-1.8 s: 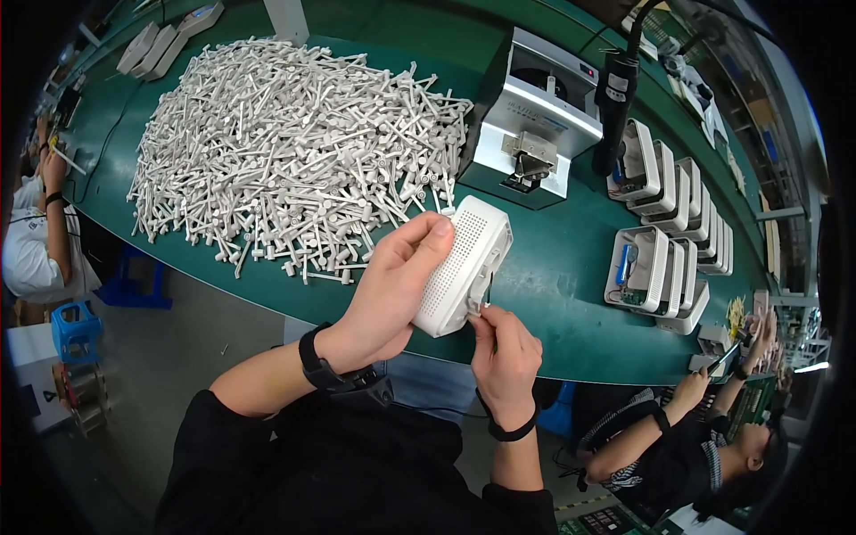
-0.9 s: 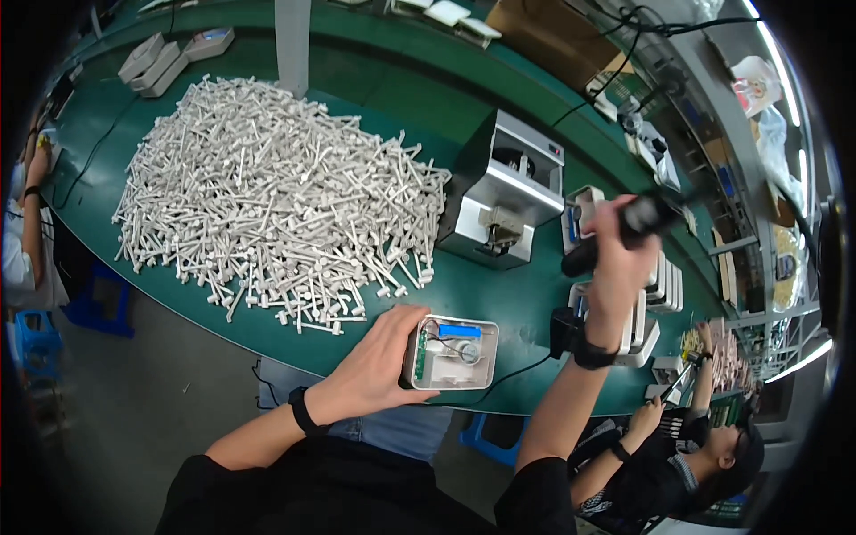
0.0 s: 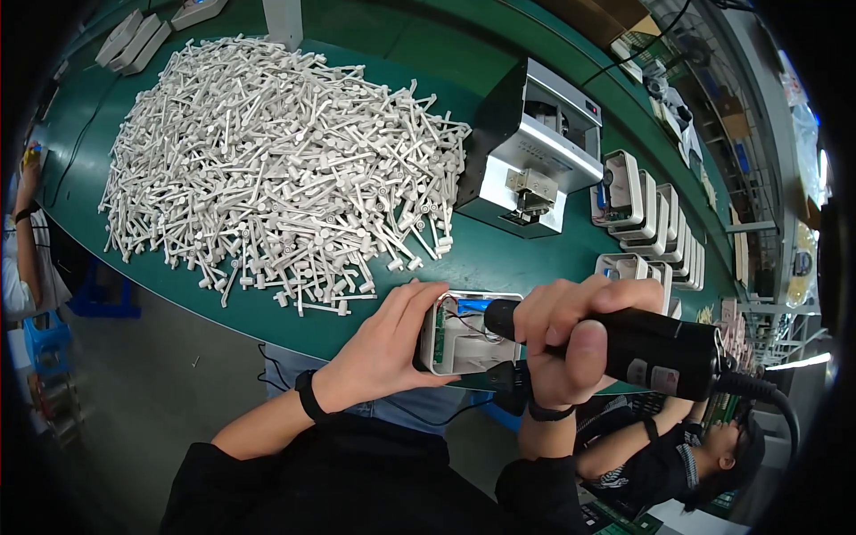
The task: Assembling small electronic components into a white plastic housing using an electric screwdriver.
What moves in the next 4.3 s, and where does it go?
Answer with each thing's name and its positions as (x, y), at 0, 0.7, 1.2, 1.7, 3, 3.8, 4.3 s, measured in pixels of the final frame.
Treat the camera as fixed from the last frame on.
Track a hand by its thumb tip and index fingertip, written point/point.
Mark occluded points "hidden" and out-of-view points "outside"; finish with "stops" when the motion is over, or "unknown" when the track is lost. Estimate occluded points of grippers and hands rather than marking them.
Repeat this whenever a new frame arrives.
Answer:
white plastic housing: (472, 334) (463, 330) (471, 331) (517, 344) (632, 301) (648, 307) (645, 297)
black electric screwdriver: (615, 344) (587, 327) (589, 321) (628, 135) (616, 155) stops
row of white plastic housings: (642, 281) (642, 281) (642, 281) (642, 281) (652, 308) (677, 323) (685, 316)
left hand: (451, 376)/(449, 286) (453, 374)/(442, 277) (451, 375)/(447, 280) (456, 348)/(451, 267) (621, 296)/(612, 252) (639, 315)/(633, 262) (652, 316)/(643, 262)
right hand: (592, 337)/(612, 297) (553, 315)/(577, 293) (543, 315)/(563, 285) (617, 128)/(640, 112) (667, 315)/(658, 304) (656, 346)/(657, 356) (668, 331)/(664, 335)

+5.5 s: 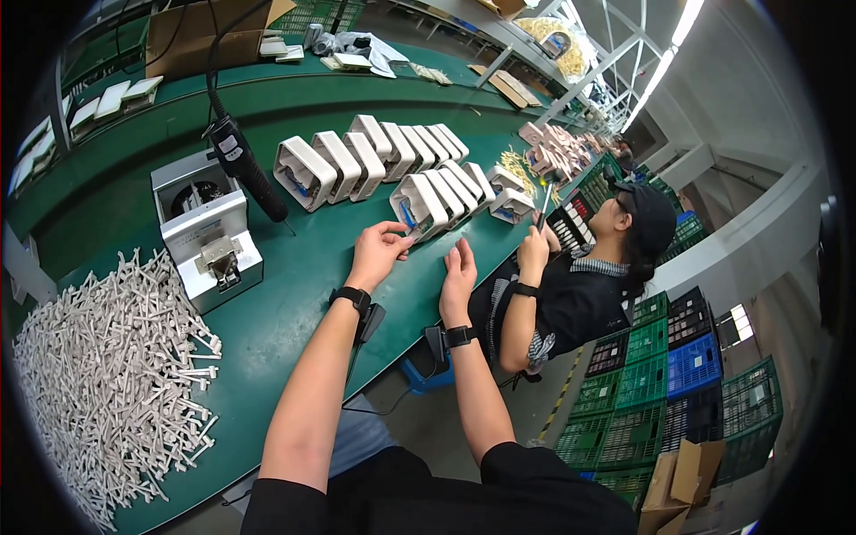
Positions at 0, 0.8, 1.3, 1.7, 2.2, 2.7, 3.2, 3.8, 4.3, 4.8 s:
white plastic housing: (31, 258) (31, 258) (31, 258) (31, 258) (31, 258) (31, 258) (41, 237) (64, 230) (162, 384) (263, 375)
small white plastic arm: hidden hidden hidden hidden hidden hidden (216, 339) (218, 320) (210, 391) (303, 378)
left hand: (409, 238)/(406, 230) (384, 276)/(389, 275) (206, 467)/(187, 449) (99, 315)/(81, 285) (72, 306)/(71, 290) (45, 333)/(42, 315) (67, 245)/(64, 249) (51, 211)/(55, 212) (114, 356)/(131, 348) (228, 339)/(244, 338)
right hand: (456, 247)/(462, 238) (344, 360)/(349, 350) (288, 431)/(272, 412) (239, 358)/(216, 323) (247, 344)/(224, 319) (242, 346)/(224, 329) (231, 349)/(226, 333) (226, 340)/(228, 335) (235, 399)/(228, 387) (319, 385)/(314, 374)

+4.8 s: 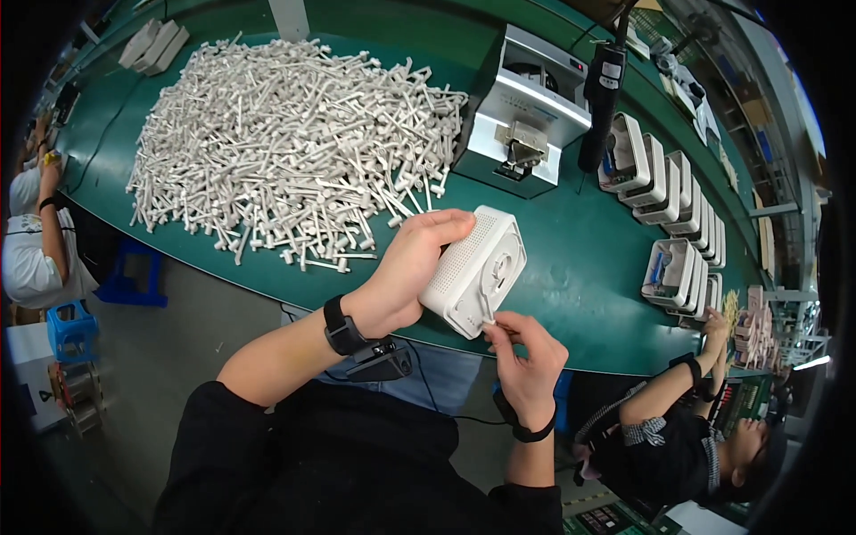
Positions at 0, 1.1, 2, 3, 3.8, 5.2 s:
black electric screwdriver: (602, 107) (602, 107) (625, 107) (547, 234) (665, 87) (601, 104)
white plastic housing: (475, 272) (499, 260) (469, 269) (438, 248) (526, 303) (664, 268)
left hand: (467, 213)/(480, 226) (515, 306)/(512, 298) (460, 334)/(458, 231) (459, 334)/(459, 235) (469, 312)/(461, 223) (367, 315)/(373, 305)
right hand: (489, 324)/(497, 313) (620, 195)/(627, 190) (593, 76)/(618, 74) (517, 224)/(556, 215) (634, 93)/(650, 85) (634, 287)/(660, 285)

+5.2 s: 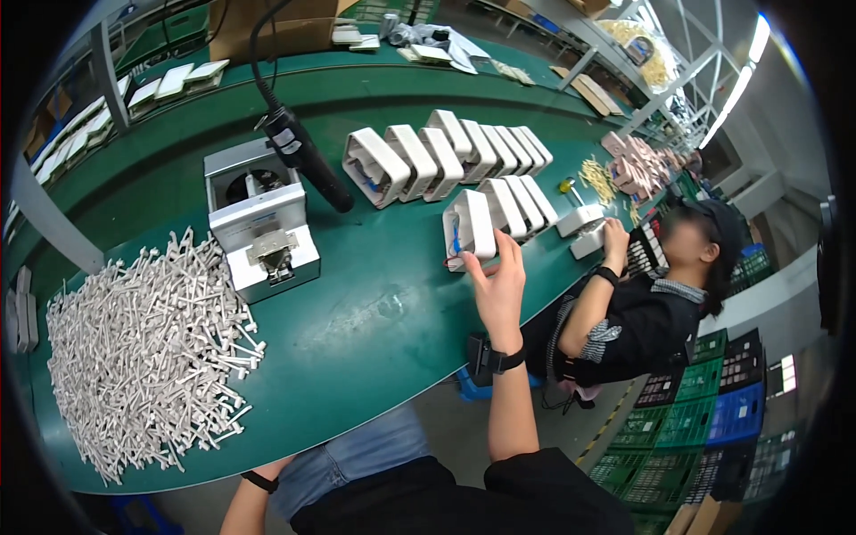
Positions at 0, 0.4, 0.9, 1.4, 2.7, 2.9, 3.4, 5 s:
white plastic housing: (468, 230) (468, 230) (477, 225) (492, 217) stops
white plastic housing: hidden hidden hidden hidden (24, 286) (24, 286) (24, 286) (165, 420)
small white plastic arm: hidden hidden hidden hidden hidden hidden (266, 337) (318, 368)
left hand: (301, 436)/(299, 425) (278, 450)/(280, 440) (307, 446)/(309, 436) (299, 447)/(303, 436) (334, 424)/(335, 415) (323, 436)/(323, 426) (121, 459)/(134, 439) (157, 447)/(180, 329)
right hand: (468, 257)/(491, 234) (468, 266)/(491, 251) (476, 253)/(496, 264) (497, 243)/(513, 251) (342, 352)/(349, 345) (274, 355)/(274, 336) (279, 349)/(284, 338) (332, 387)/(332, 384)

